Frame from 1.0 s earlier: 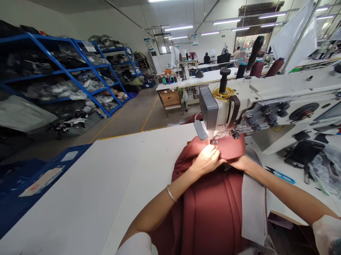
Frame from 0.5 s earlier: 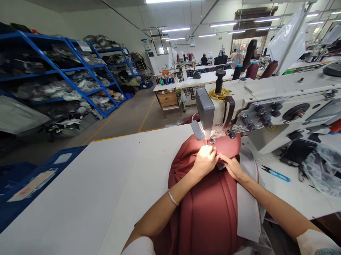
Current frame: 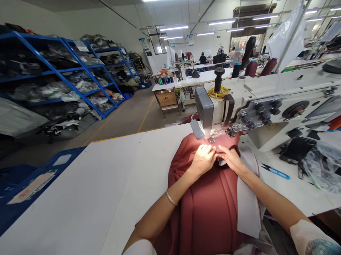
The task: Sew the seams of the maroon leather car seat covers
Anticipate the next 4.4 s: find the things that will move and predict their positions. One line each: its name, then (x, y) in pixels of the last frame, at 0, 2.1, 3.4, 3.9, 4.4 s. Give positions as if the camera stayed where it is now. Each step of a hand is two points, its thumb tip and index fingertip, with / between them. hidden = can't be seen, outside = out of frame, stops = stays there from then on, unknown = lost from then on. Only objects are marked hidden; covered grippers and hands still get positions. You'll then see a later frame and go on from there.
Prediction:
maroon leather car seat cover: (209, 193) (208, 178) (207, 159) (208, 154) (217, 163)
left hand: (218, 155)/(216, 149) (211, 150)/(208, 149) (192, 135)/(181, 141) unknown

